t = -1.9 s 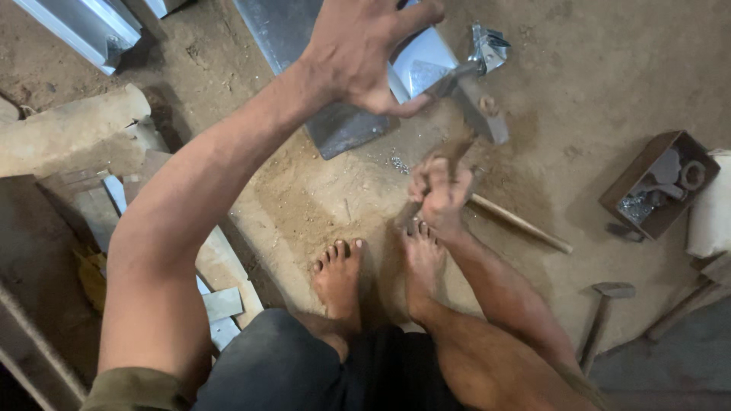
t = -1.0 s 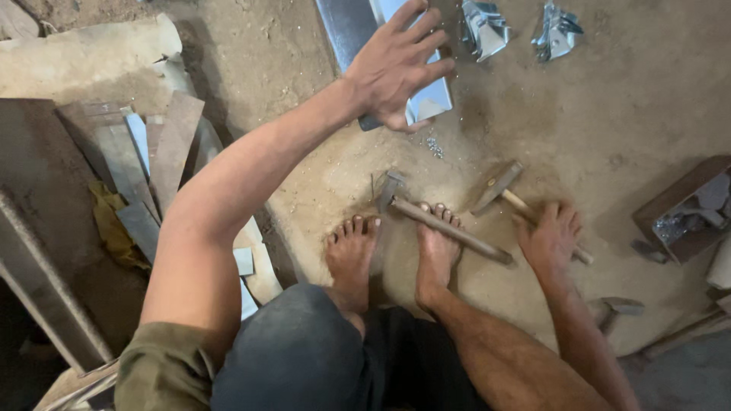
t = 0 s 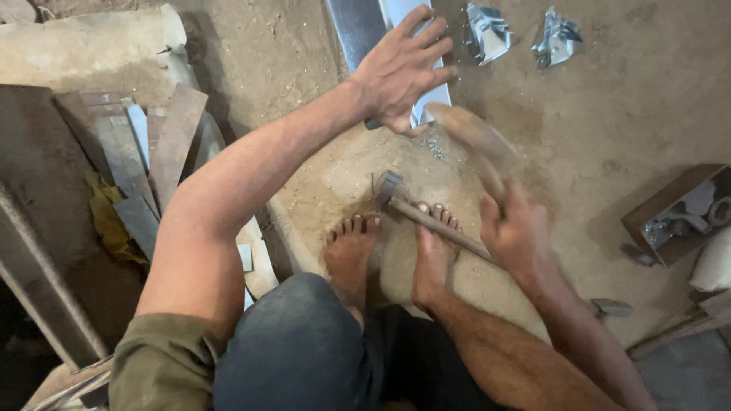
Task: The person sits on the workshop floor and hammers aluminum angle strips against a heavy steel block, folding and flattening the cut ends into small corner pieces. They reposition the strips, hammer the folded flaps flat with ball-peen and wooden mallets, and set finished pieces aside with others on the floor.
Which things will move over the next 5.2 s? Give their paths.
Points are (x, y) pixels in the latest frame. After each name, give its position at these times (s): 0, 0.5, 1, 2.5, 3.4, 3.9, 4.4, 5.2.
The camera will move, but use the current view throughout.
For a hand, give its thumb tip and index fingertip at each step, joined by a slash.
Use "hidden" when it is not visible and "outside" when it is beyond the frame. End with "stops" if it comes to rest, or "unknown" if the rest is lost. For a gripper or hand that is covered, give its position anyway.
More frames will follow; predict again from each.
dark-handled steel hammer: (429, 223) (429, 223) (429, 223) (429, 223) (435, 187) (425, 105) (403, 148) (422, 214)
light-handled cross-peen hammer: (487, 163) (502, 174) (470, 143) (464, 143) (548, 190) stops
long folded sheet-metal channel: (420, 63) (411, 49) (411, 38) (406, 6) outside outside outside (358, 6)
left hand: (415, 125)/(445, 70) (418, 128)/(442, 68) (417, 125)/(446, 68) (412, 125)/(444, 72) (378, 44)/outside (472, 2)/outside outside outside
right hand: (493, 205)/(502, 195) (493, 201)/(499, 193) (486, 198)/(497, 200) (473, 195)/(486, 196) (434, 197)/(442, 181) (424, 135)/(428, 140) (402, 153)/(409, 116) (538, 73)/(559, 62)

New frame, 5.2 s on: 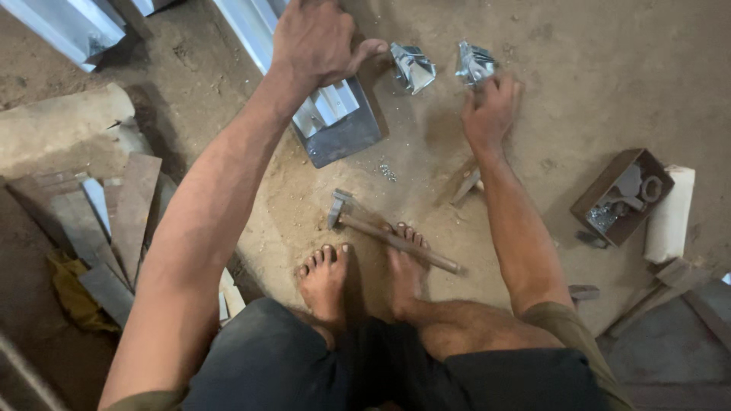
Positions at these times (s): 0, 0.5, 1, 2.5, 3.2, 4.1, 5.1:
long folded sheet-metal channel: (291, 63) hidden hidden (337, 97) (321, 73) (330, 95) (311, 94)
small metal corner bracket: (480, 73) (540, 136) (507, 142) (507, 161) (512, 168) (406, 178) (386, 180)
right hand: (467, 93)/(481, 82) (545, 144)/(552, 131) (528, 133)/(535, 123) (519, 174)/(526, 164) (507, 175)/(519, 164) (395, 181)/(408, 148) (371, 203)/(399, 144)

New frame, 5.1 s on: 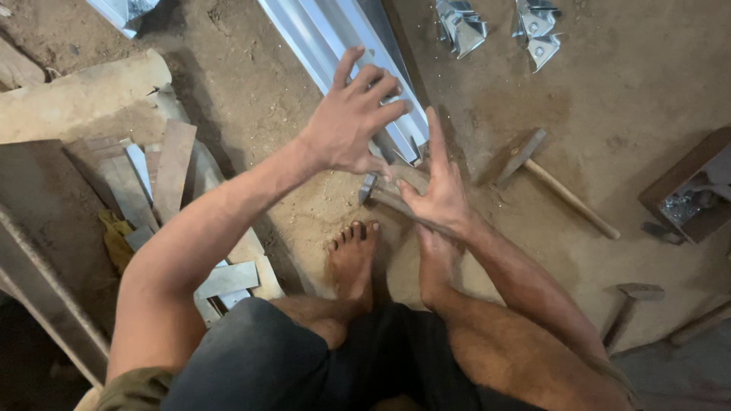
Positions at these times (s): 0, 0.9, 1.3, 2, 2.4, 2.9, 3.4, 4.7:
dark-handled steel hammer: (394, 202) (394, 202) (394, 202) (399, 204) (497, 155) (442, 176) (424, 158) (389, 217)
long folded sheet-metal channel: (343, 57) (357, 60) (355, 65) (335, 51) (348, 67) (352, 73) (356, 73) (350, 97)
left hand: (396, 176)/(404, 107) (391, 128)/(391, 110) (390, 154)/(393, 103) (386, 150)/(373, 98) (381, 142)/(372, 94) (380, 142)/(376, 97) (379, 139)/(374, 97) (389, 164)/(376, 124)
right hand: (403, 179)/(438, 114) (417, 166)/(427, 132) (405, 157)/(420, 119) (406, 220)/(416, 203) (462, 190)/(468, 203) (461, 194)/(477, 197) (447, 133)/(479, 140) (382, 149)/(384, 146)

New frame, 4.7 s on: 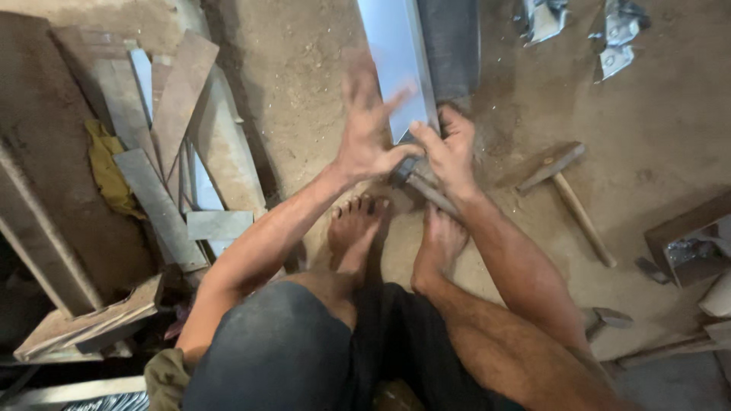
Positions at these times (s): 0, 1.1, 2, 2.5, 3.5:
light-handled cross-peen hammer: (570, 198) (570, 198) (558, 196) (458, 137) (461, 140)
left hand: (418, 142)/(418, 95) (417, 131)/(403, 47) (423, 120)/(409, 36) (415, 118)/(410, 38) (423, 115)/(414, 37)
right hand: (414, 124)/(416, 122) (443, 127)/(442, 116) (554, 225)/(575, 217) (478, 188)/(489, 182) (482, 195)/(491, 184)

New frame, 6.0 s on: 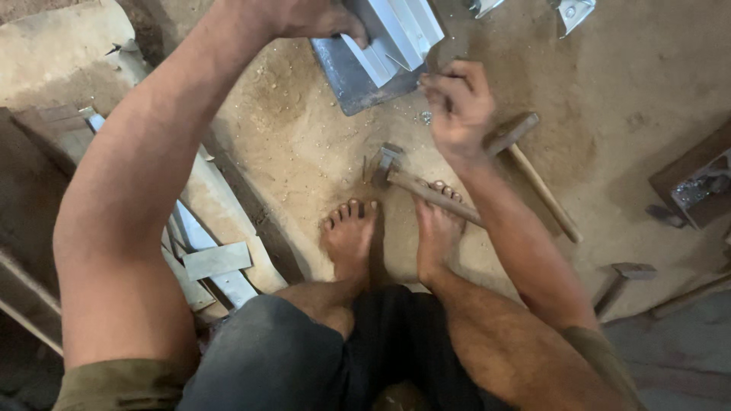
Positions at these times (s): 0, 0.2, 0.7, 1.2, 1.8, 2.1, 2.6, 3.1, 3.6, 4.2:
light-handled cross-peen hammer: (530, 171) (530, 171) (530, 171) (530, 171) (530, 171) (521, 167) (492, 145) (504, 160) (550, 217) (493, 171)
long folded sheet-metal channel: hidden (401, 32) (435, 13) (416, 52) (420, 60) (422, 64) (423, 67) (422, 63) (425, 61) (420, 46)
right hand: (428, 80)/(432, 70) (414, 79)/(442, 26) (436, 23)/(436, 8) (409, 75)/(403, 69) (479, 115)/(507, 89) (527, 197)/(549, 186) (499, 197)/(507, 196) (494, 198)/(506, 186) (515, 225)/(541, 209) (493, 189)/(510, 189)

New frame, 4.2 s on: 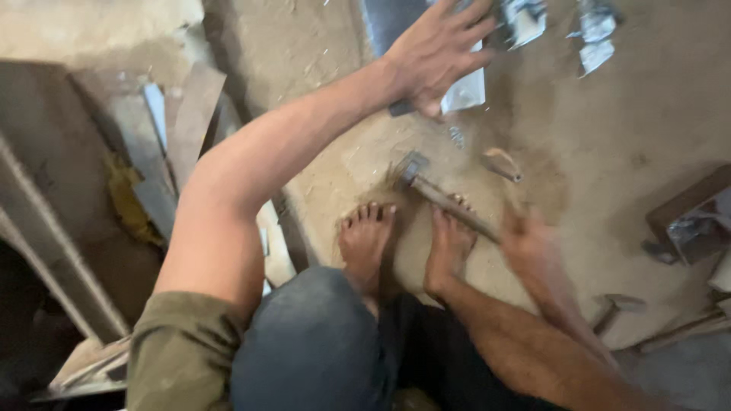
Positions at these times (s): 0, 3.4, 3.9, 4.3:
dark-handled steel hammer: (445, 202) (432, 183) (436, 171) (437, 170)
light-handled cross-peen hammer: (509, 192) (559, 173) stops
long folded sheet-metal channel: (459, 71) outside outside outside
left hand: (436, 116)/(482, 53) outside outside outside
right hand: (505, 210)/(519, 213) (426, 193)/(436, 157) (429, 181)/(440, 153) (429, 187)/(441, 157)

